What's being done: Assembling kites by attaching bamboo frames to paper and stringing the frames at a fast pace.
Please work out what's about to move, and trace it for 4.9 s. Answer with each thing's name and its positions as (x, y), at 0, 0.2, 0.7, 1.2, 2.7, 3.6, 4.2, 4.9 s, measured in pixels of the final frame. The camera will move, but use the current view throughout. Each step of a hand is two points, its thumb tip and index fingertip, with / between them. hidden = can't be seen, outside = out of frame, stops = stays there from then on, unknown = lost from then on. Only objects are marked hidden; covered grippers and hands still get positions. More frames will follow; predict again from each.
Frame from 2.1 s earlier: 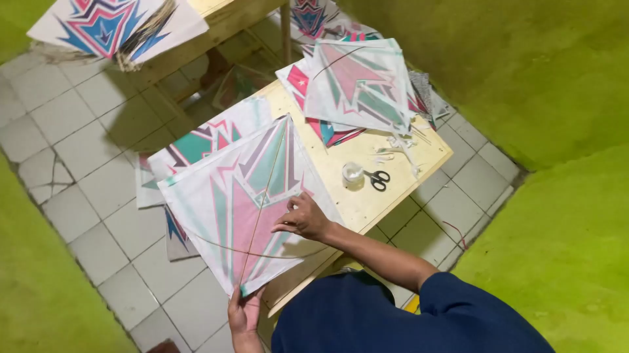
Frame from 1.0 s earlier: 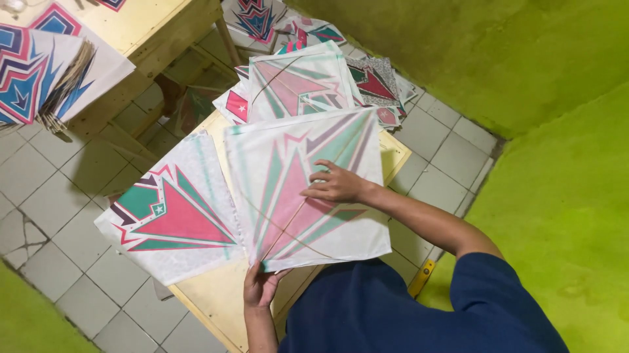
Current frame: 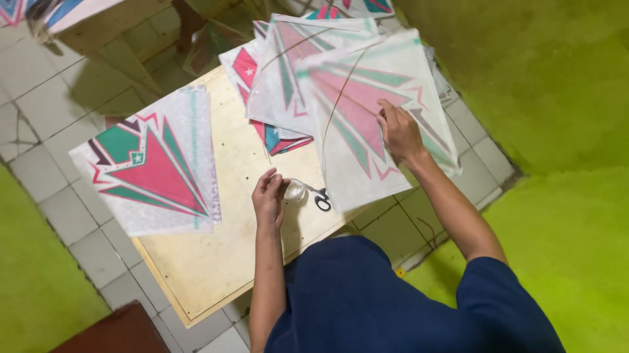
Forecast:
pink and green paper kite with frame: (378, 118) (354, 101) (322, 68) (328, 72) (330, 68) (368, 42) (425, 36) (323, 42)
stack of finished paper kites: (285, 74) (285, 74) (285, 74) (285, 74) (295, 77) (358, 58) (411, 54) (316, 53)
bamboo kite frame with string: hidden hidden hidden hidden hidden (283, 84) (286, 88) (129, 188)
left hand: (279, 176)/(275, 169) (267, 188)/(266, 184) (237, 227)/(244, 225) (238, 173)/(248, 175) (266, 139)/(266, 135) (279, 143)/(281, 132) (280, 167)/(283, 151) (165, 312)/(151, 298)
right hand: (377, 116)/(377, 101) (355, 96)/(355, 82) (322, 66)/(318, 53) (320, 64)/(317, 64) (285, 114)/(275, 76) (373, 74)/(361, 31) (437, 59)/(420, 31) (337, 96)/(314, 53)

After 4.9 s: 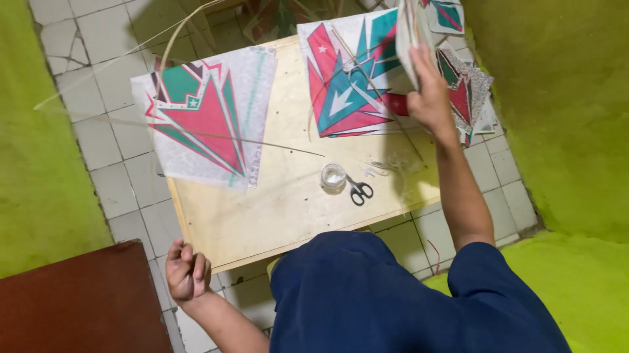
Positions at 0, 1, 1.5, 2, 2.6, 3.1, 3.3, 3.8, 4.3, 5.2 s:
pink and green paper kite with frame: (415, 39) (385, 89) stops
stack of finished paper kites: (411, 47) (375, 97) stops
bamboo kite frame with string: (187, 129) (159, 200) (156, 207) (225, 153) (202, 155) (166, 188) (155, 195) (148, 199) (118, 225) (170, 207)
left hand: (189, 258)/(181, 241) (147, 294)/(138, 281) (154, 285)/(152, 274) (176, 225)/(176, 215) (101, 203)/(113, 187) (117, 215)/(111, 207) (117, 219)/(108, 212) (109, 219)/(99, 217) (86, 273)/(79, 271) (107, 247)/(101, 245)
right hand: (418, 97)/(412, 46) (240, 203)/(224, 186) (226, 216)/(222, 202) (281, 205)/(280, 201) (295, 196)/(294, 192) (274, 166)/(269, 167) (266, 154)/(262, 155) (282, 186)/(274, 185) (339, 194)/(356, 183) (325, 185)/(356, 151)

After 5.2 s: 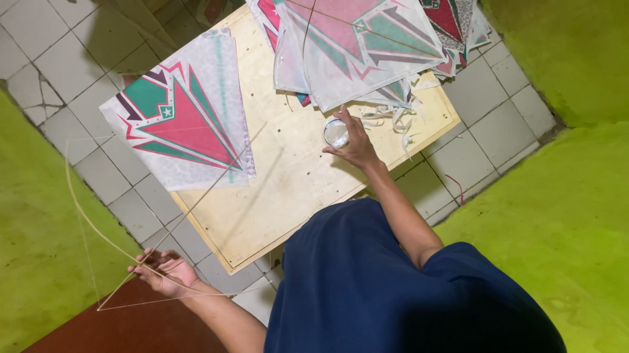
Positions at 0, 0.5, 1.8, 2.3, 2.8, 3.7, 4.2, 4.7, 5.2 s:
bamboo kite frame with string: (182, 218) (197, 215) (158, 236) (166, 228) (170, 213) (186, 216) (189, 221) (192, 228) (193, 232)
small clear glue jar: (336, 133) (345, 131) (177, 295) (242, 214) (311, 160) (304, 169) stops
left hand: (138, 270)/(131, 270) (154, 249)/(150, 245) (127, 250)/(123, 248) (119, 247)/(115, 244) (122, 236)/(114, 234) (146, 240)/(139, 239) (149, 249)/(142, 248) (153, 259)/(146, 257) (152, 265)/(145, 264)
right hand: (322, 152)/(342, 107) (323, 160)/(365, 90) (212, 284)/(221, 242) (266, 206)/(290, 186) (317, 163)/(328, 132) (316, 163)/(334, 132) (316, 149)/(320, 144) (316, 158)/(316, 152) (316, 157)/(317, 149)

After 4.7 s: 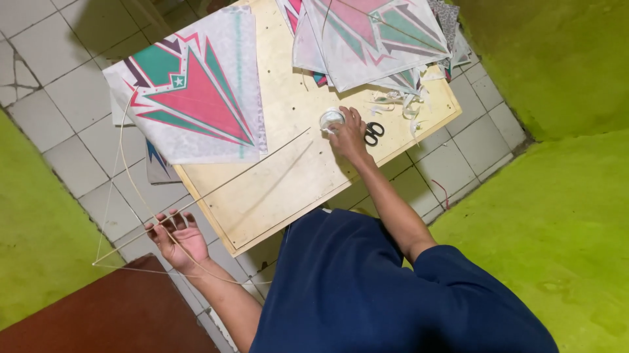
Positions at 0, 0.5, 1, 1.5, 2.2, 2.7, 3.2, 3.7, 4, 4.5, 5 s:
bamboo kite frame with string: (200, 198) (202, 202) (203, 200) (208, 191) (206, 183) (205, 184) (204, 185) (210, 181) (207, 183) stops
left hand: (156, 228)/(149, 225) (155, 234)/(148, 231) (156, 231)/(149, 229) (159, 218)/(152, 215) (164, 200)/(156, 195) (164, 204)/(155, 198) (164, 205)/(157, 201) (166, 199)/(159, 195) (164, 201)/(158, 197) (165, 201)/(159, 197) (156, 204)/(154, 199)
right hand: (330, 137)/(329, 131) (330, 135)/(331, 127) (334, 134)/(331, 126) (337, 135)/(341, 129) (341, 136)/(343, 126) (338, 135)/(337, 130) (336, 133)/(342, 126) (339, 139)/(343, 133) stops

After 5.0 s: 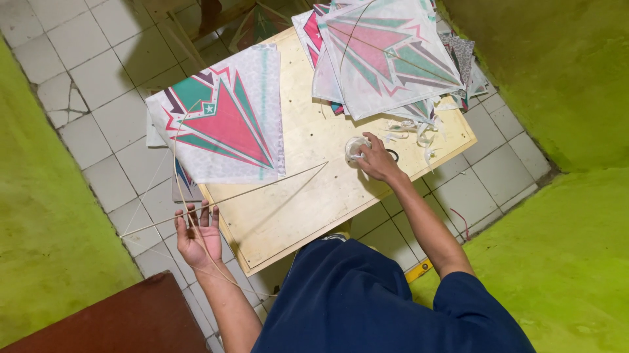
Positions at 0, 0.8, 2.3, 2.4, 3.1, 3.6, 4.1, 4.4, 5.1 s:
bamboo kite frame with string: (224, 200) (220, 205) (217, 214) (219, 214) (215, 209) (171, 207) (199, 196) (207, 193) (219, 189)
left hand: (180, 219)/(179, 213) (138, 243)/(164, 217) (101, 265)/(150, 254) (106, 260)/(153, 253) (100, 262)/(139, 244) (44, 297)/(90, 265) (115, 278)/(135, 246) (137, 277)/(145, 240) (173, 263)/(192, 209)
right hand: (357, 160)/(359, 155) (360, 161)/(355, 156) (352, 163)/(358, 157) (352, 162)/(359, 154) (357, 161)/(361, 155) (353, 159)/(360, 152) (347, 158)/(355, 153) (348, 159)/(355, 154) (342, 160)/(348, 156)

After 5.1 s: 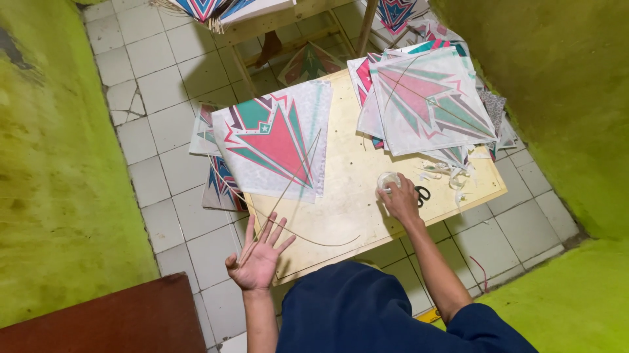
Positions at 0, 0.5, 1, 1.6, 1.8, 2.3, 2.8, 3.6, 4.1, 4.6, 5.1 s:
bamboo kite frame with string: (280, 198) (283, 197) (277, 204) (282, 202) (279, 196) (283, 203) (295, 204) (317, 204) (317, 206) (306, 200) (298, 202)
left hand: (236, 256)/(253, 212) (249, 265)/(255, 213) (233, 282)/(249, 227) (242, 253)/(253, 212) (209, 246)/(251, 210) (238, 246)/(255, 227) (237, 243)/(259, 233) (295, 279)/(276, 234) (289, 283)/(277, 233) (278, 271)/(264, 224) (252, 268)/(258, 226)

